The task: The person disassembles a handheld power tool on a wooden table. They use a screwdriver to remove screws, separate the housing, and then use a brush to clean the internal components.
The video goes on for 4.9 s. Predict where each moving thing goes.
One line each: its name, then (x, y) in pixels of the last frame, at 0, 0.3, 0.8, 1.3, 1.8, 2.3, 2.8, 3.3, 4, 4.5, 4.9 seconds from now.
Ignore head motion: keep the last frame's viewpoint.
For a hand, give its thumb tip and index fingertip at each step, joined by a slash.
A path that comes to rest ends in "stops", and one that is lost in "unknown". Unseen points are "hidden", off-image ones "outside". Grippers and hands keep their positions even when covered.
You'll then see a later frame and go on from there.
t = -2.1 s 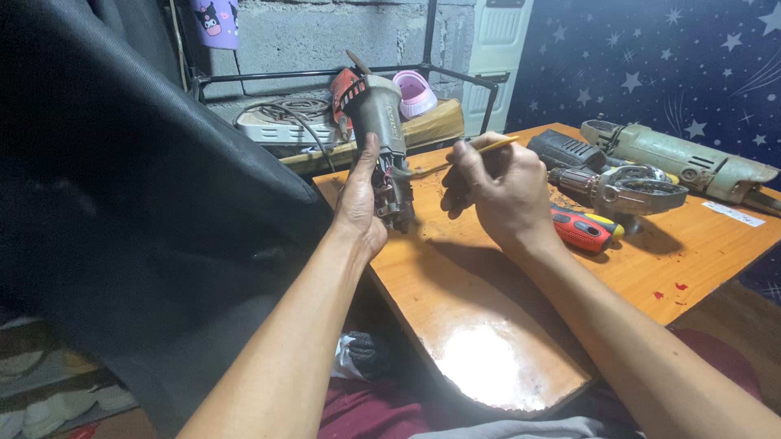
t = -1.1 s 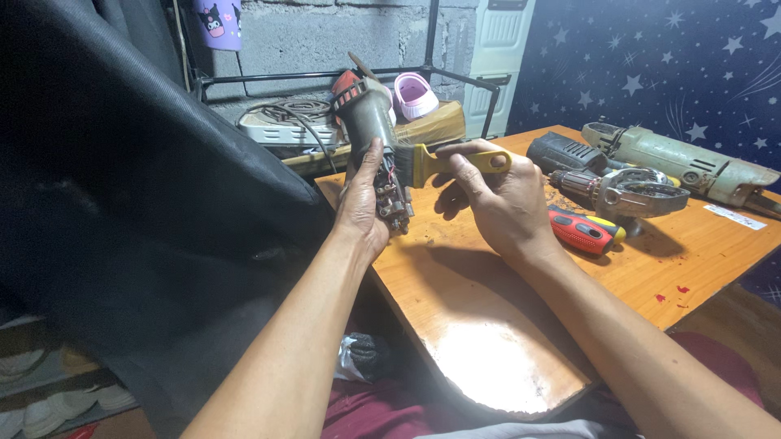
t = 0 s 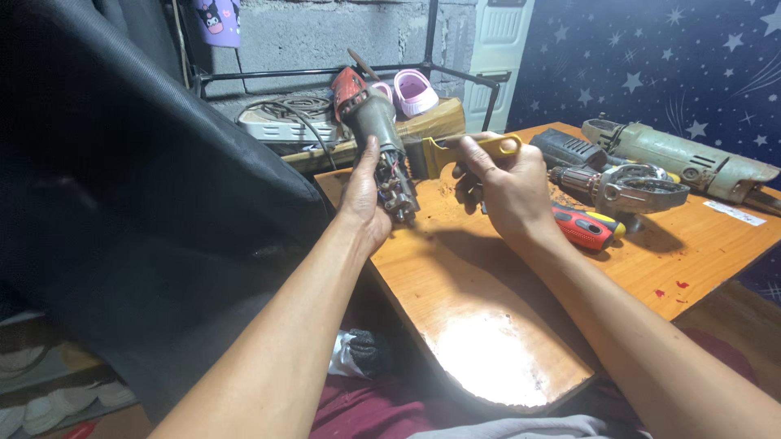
grey power tool motor housing: (382, 149) (379, 156) (369, 152) (356, 151) (313, 156) (285, 165) (280, 170) (290, 161) (346, 149) (384, 149) (395, 150)
yellow paint brush: (454, 154) (446, 155) (437, 164) (428, 175) (383, 179) (345, 189) (341, 195) (351, 180) (406, 168) (451, 166) (461, 165)
white and grey sock: (354, 354) (354, 354) (354, 354) (354, 354) (354, 354) (354, 354) (318, 367) (319, 330) (385, 319) (441, 310) (442, 299)
left hand: (372, 134)/(394, 153) (373, 136)/(397, 151) (401, 158)/(400, 156) (394, 162)/(386, 158) (348, 168)/(345, 164) (314, 176)/(323, 171) (309, 183)/(319, 174) (320, 170)/(327, 166) (375, 159)/(378, 156) (415, 158)/(414, 155) (426, 158)/(426, 157)
right hand: (466, 139)/(451, 150) (455, 145)/(441, 154) (441, 160)/(431, 162) (414, 190)/(413, 186) (376, 236)/(382, 222) (297, 312)/(292, 270) (322, 355)/(322, 314) (345, 316)/(339, 296) (418, 309)/(423, 256) (430, 345)/(426, 282) (449, 294)/(444, 247)

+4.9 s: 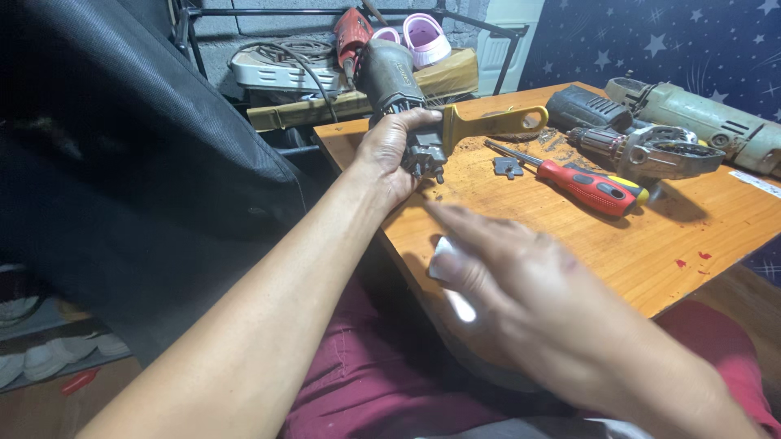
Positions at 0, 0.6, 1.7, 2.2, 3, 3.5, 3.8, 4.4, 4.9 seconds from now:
grey power tool motor housing: (402, 106) (396, 111) (375, 88) (372, 101) (412, 114) (391, 102) (394, 105) (399, 97) (394, 97)
yellow paint brush: (472, 126) (466, 129) (443, 122) (442, 120) (462, 111) (453, 109) (467, 117) (456, 112) (468, 96)
white and grey sock: (449, 262) (490, 299) stops
left hand: (435, 116)/(434, 116) (432, 117)/(430, 116) (406, 105)/(404, 102) (404, 112)/(397, 112) (414, 87)/(419, 106) (375, 75)/(405, 94) (387, 86)/(394, 96) (382, 84)/(399, 87) (381, 83)/(392, 87)
right hand: (456, 257)/(452, 209) (465, 149)/(476, 161) (418, 149)/(469, 175) (439, 104)/(434, 133) (481, 88)/(459, 86) (471, 98)/(452, 101) (487, 99)/(466, 109) (489, 93)/(470, 101) (483, 87)/(463, 91)

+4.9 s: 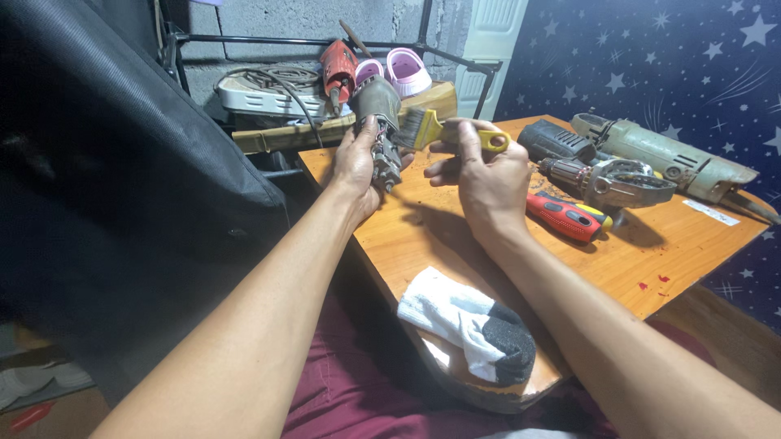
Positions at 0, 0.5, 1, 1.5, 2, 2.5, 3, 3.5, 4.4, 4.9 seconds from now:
grey power tool motor housing: (381, 129) (378, 127) (381, 128) (378, 128) (378, 127) (379, 125) (374, 118) (369, 113) (373, 104) (379, 102)
yellow paint brush: (449, 133) (446, 155) (445, 149) (450, 148) (469, 135) (460, 135) (461, 146) (451, 136) (441, 161) (451, 152)
left hand: (369, 116)/(379, 119) (365, 121)/(376, 123) (373, 112)/(380, 117) (360, 116)/(375, 118) (363, 119)/(367, 104) (367, 114)/(391, 128) (377, 115)/(353, 115) (385, 116)/(369, 108) (395, 119)/(348, 92) (403, 123)/(352, 88)
right hand: (463, 125)/(445, 128) (479, 129)/(453, 145) (477, 127)/(449, 143) (483, 124)/(452, 140) (498, 121)/(468, 128) (486, 124)/(455, 130) (488, 116)/(456, 135) (465, 119)/(441, 130) (470, 132)/(441, 155) (478, 137)/(448, 146)

